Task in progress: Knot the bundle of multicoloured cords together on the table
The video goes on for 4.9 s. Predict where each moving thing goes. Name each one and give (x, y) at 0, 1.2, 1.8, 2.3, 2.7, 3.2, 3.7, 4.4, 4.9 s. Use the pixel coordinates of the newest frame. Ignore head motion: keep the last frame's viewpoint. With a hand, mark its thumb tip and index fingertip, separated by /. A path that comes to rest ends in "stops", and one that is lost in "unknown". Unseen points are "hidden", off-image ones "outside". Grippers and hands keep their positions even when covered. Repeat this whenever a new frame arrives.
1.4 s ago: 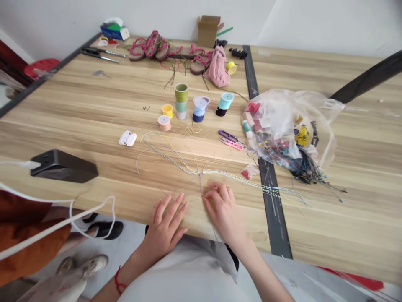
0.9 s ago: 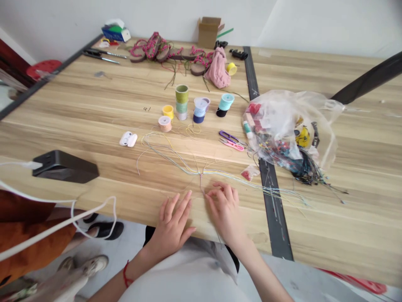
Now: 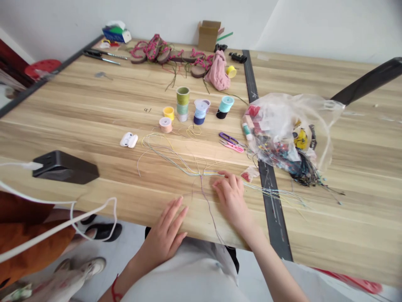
left hand: (181, 228)/(188, 207) (181, 201)/(182, 180) (196, 204)/(199, 184) (183, 199)/(186, 180) (200, 211)/(206, 185) (198, 215)/(207, 188) (198, 217)/(208, 190) (196, 207)/(203, 185) (195, 204)/(200, 184)
right hand: (216, 185)/(214, 186) (224, 200)/(225, 181) (215, 197)/(204, 181) (222, 200)/(218, 182) (212, 196)/(204, 193) (215, 199)/(208, 194) (220, 200)/(215, 194) (207, 197)/(200, 188) (200, 201)/(200, 185)

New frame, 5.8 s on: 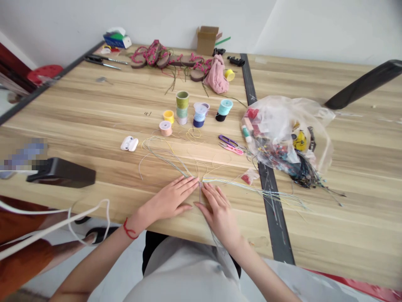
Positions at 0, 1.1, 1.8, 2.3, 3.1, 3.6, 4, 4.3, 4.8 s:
left hand: (194, 207)/(203, 184) (194, 188)/(194, 184) (191, 184)/(190, 187) (189, 183)/(187, 185) (198, 210)/(208, 191) unknown
right hand: (198, 203)/(199, 187) (207, 197)/(202, 188) (199, 184)/(199, 184) (201, 183)/(200, 184) (207, 186)/(207, 187) (211, 186)/(210, 187) (223, 190)/(221, 192) (235, 190)/(234, 194) (209, 193)/(201, 180)

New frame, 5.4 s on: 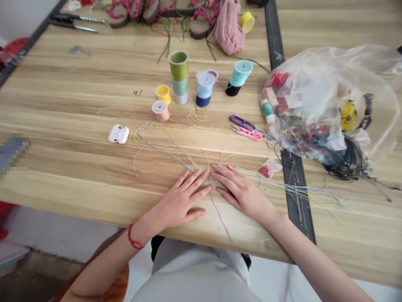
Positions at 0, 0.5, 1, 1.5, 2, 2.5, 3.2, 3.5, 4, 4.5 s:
left hand: (204, 210)/(212, 187) (204, 210)/(212, 187) (205, 210)/(212, 187) (205, 209)/(209, 179) (182, 181)/(168, 155) (185, 184)/(176, 160) (179, 184)/(174, 185) (180, 184)/(174, 185) (191, 197)/(197, 181) (204, 212)/(213, 188)
right hand: (220, 189)/(209, 175) (220, 189)/(210, 181) (220, 189)/(211, 181) (220, 186)/(219, 185) (220, 185)/(219, 184) (221, 185)/(219, 184) (220, 186)/(219, 186) (221, 186)/(219, 186) (219, 188)/(215, 183) (219, 189)/(210, 181)

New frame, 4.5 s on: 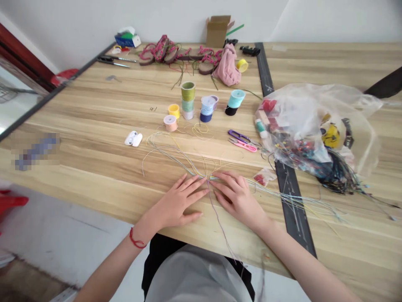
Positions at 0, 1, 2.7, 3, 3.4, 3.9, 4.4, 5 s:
right hand: (217, 192)/(209, 184) (218, 192)/(209, 185) (218, 191)/(210, 184) (219, 191)/(211, 185) (219, 190)/(211, 185) (215, 192)/(206, 181) (218, 188)/(207, 178) (211, 176)/(207, 175)

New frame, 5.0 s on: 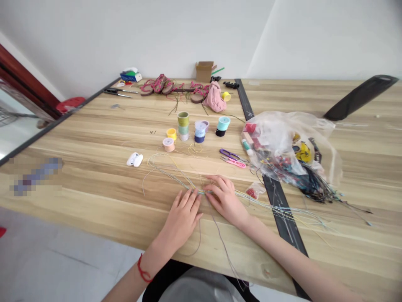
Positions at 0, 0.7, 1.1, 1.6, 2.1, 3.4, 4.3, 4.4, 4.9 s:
left hand: (201, 211)/(202, 195) (203, 213)/(202, 196) (206, 212)/(201, 191) (210, 219)/(202, 192) (209, 218)/(202, 192) (201, 200)/(204, 195) (203, 206)/(200, 196) (199, 204)/(197, 198) (189, 242)/(188, 238)
right hand: (209, 193)/(205, 191) (206, 192)/(203, 192) (210, 186)/(204, 187) (206, 188)/(205, 187) (208, 189)/(200, 185) (214, 198)/(198, 188) (211, 198)/(198, 188) (211, 198)/(198, 188) (212, 194)/(199, 184)

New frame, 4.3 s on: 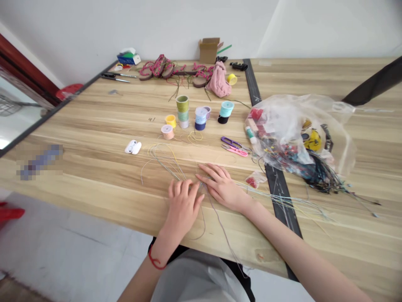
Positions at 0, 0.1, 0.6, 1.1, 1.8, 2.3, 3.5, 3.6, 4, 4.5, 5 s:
bundle of multicoloured cords: (201, 186) (199, 185) (201, 181) (201, 181) (213, 179) (206, 172) (193, 178) (192, 179) (198, 175) (196, 178) (193, 182)
left hand: (200, 193)/(198, 184) (197, 192)/(194, 185) (185, 226)/(185, 222) (166, 234)/(162, 245) (215, 180)/(227, 170) (207, 173)/(211, 158) (177, 180)/(186, 166) (183, 181)/(195, 169) (191, 180)/(204, 171) (190, 191)/(204, 173) (191, 195)/(203, 173)
right hand: (209, 186)/(196, 176) (209, 186)/(196, 176) (210, 182)/(198, 172) (210, 180)/(199, 170) (232, 175)/(226, 170) (200, 251)/(206, 245) (237, 210)/(230, 193) (232, 200)/(226, 192) (196, 196)/(192, 192) (203, 191)/(200, 192) (195, 183)/(195, 188)

